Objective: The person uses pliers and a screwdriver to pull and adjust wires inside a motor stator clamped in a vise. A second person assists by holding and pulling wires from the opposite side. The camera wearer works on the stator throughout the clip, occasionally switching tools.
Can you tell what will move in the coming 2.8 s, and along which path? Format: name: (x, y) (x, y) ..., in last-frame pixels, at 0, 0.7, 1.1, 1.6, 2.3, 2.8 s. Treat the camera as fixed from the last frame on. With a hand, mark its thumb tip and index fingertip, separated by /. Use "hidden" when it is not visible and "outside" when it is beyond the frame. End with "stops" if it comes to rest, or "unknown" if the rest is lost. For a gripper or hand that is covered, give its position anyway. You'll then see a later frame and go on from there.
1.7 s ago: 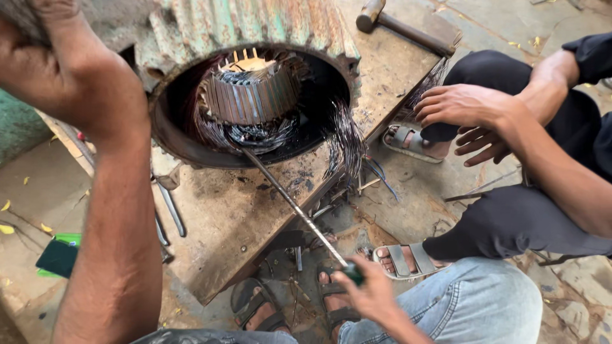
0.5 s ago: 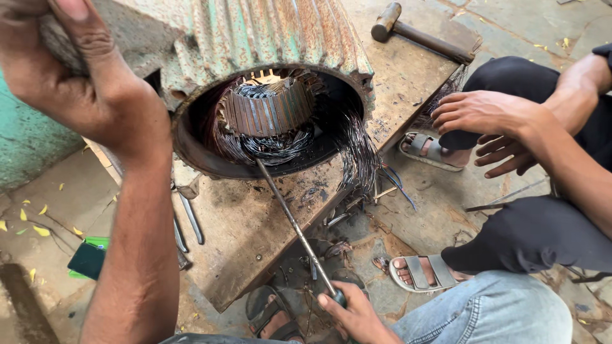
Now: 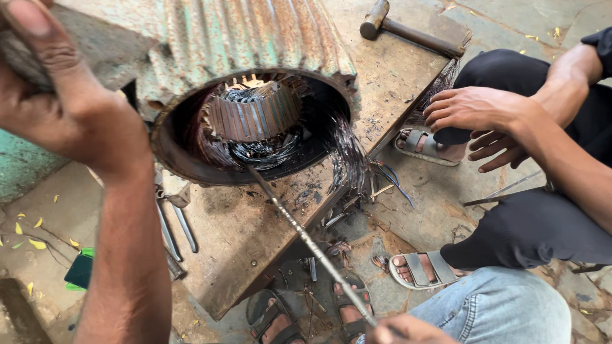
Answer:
long green-handled screwdriver: (330, 268) (286, 269) (295, 271) (276, 262) (285, 270) (281, 295)
ribbed green motor stator: (249, 75) (253, 73) (255, 74) (251, 79) (245, 87) (240, 89)
left hand: (31, 23)/(61, 17) (40, 22)/(60, 16) (38, 22)/(66, 26) (42, 24)/outside (41, 7)/(49, 15) (19, 4)/(29, 14)
right hand: (448, 131)/(428, 133) (452, 131)/(428, 132) (453, 128)/(430, 130) (454, 132)/(433, 131) (307, 297)/(311, 295) outside

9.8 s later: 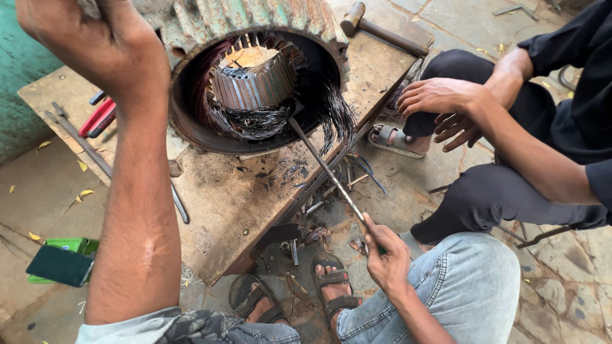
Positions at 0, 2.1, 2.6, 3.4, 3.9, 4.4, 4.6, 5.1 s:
long green-handled screwdriver: (346, 196) (290, 225) (306, 234) (332, 218) (325, 205) (337, 222) (326, 204) (334, 215)
ribbed green motor stator: (254, 55) hidden hidden (236, 35) (236, 36) (241, 37) (248, 35) (241, 39)
right hand: (366, 236)/(365, 214) (301, 240)/(296, 263) (331, 263)/(333, 279) (351, 239)/(361, 263) (343, 227)/(343, 235) (355, 230)/(348, 254) (343, 222)/(342, 234) (344, 232)/(343, 247)

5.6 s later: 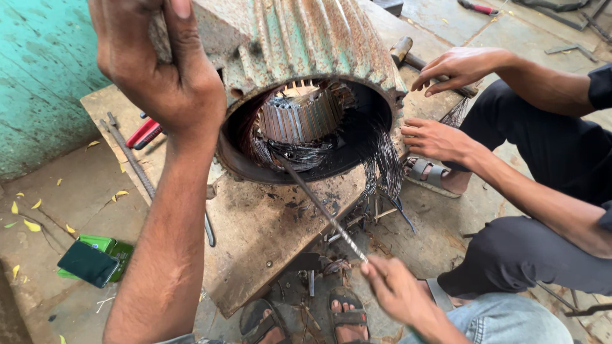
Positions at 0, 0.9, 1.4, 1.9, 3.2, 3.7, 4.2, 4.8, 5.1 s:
long green-handled screwdriver: (352, 245) (371, 252) (374, 244) (364, 253) (338, 217) (293, 253) (301, 272) (426, 152) (356, 289)
ribbed green motor stator: (301, 81) (301, 89) (302, 98) (302, 98) hidden (302, 88) (295, 91) (294, 99) (291, 102)
left hand: outside/(174, 7) (188, 15)/(176, 22) (169, 37)/(171, 69) (173, 30)/(178, 47) unknown
right hand: (364, 265)/(373, 278) (379, 273)/(374, 265) (384, 263)/(381, 239) (373, 273)/(374, 254) (351, 234)/(346, 232) (301, 271)/(298, 293) (316, 274)/(313, 314) (463, 166)/(410, 171) (386, 313)/(365, 309)

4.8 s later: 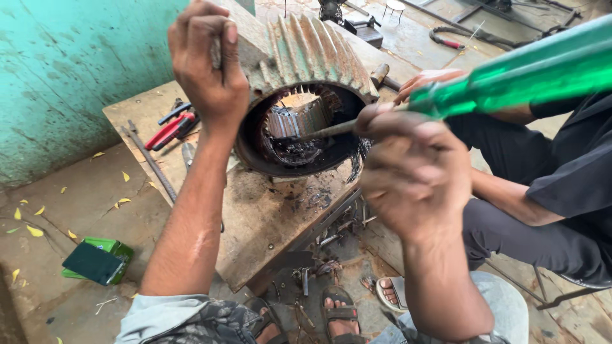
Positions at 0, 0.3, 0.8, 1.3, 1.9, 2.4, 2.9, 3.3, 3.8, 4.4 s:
long green-handled screwdriver: (392, 115) (344, 239) (317, 251) (296, 244) (320, 233) (289, 181) (194, 220) (222, 251) (219, 248) (196, 240)
right hand: (415, 124)/(383, 126) (373, 257)/(357, 255) (335, 259)/(328, 277) (304, 255)/(293, 272) (312, 223)/(292, 242) (319, 235)/(305, 249) (325, 210)/(308, 219) (195, 142)/(210, 205) (219, 153)/(224, 198) (327, 159)/(319, 157)

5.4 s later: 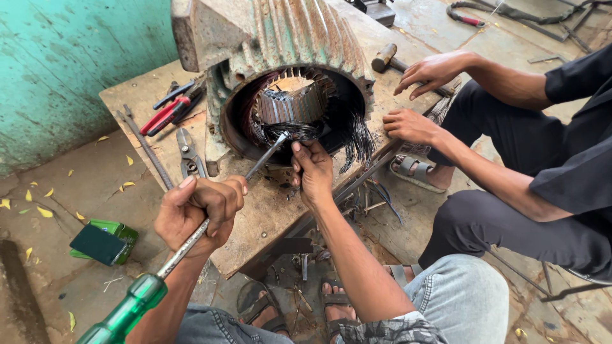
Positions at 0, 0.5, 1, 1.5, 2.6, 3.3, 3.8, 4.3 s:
long green-handled screwdriver: (198, 234) (232, 242) (282, 271) (358, 231) (362, 147) stops
metal tin snips: (191, 164) (191, 164) (191, 164) (177, 174) (154, 175) (291, 222) (294, 219) (298, 212)
left hand: (183, 184)/(202, 230) (229, 205)/(233, 238) (317, 247)/(287, 255) (200, 181)/(184, 182) (190, 197)/(193, 212) (297, 237)/(288, 256) (308, 249)/(279, 257) (313, 256)/(284, 239)
right hand: (293, 145)/(294, 147) (287, 198)/(288, 182) (304, 281)/(283, 305) (348, 252)/(355, 238) (307, 264)/(305, 250) (276, 291)/(278, 280) (275, 293)/(302, 285) (293, 274)/(311, 278)

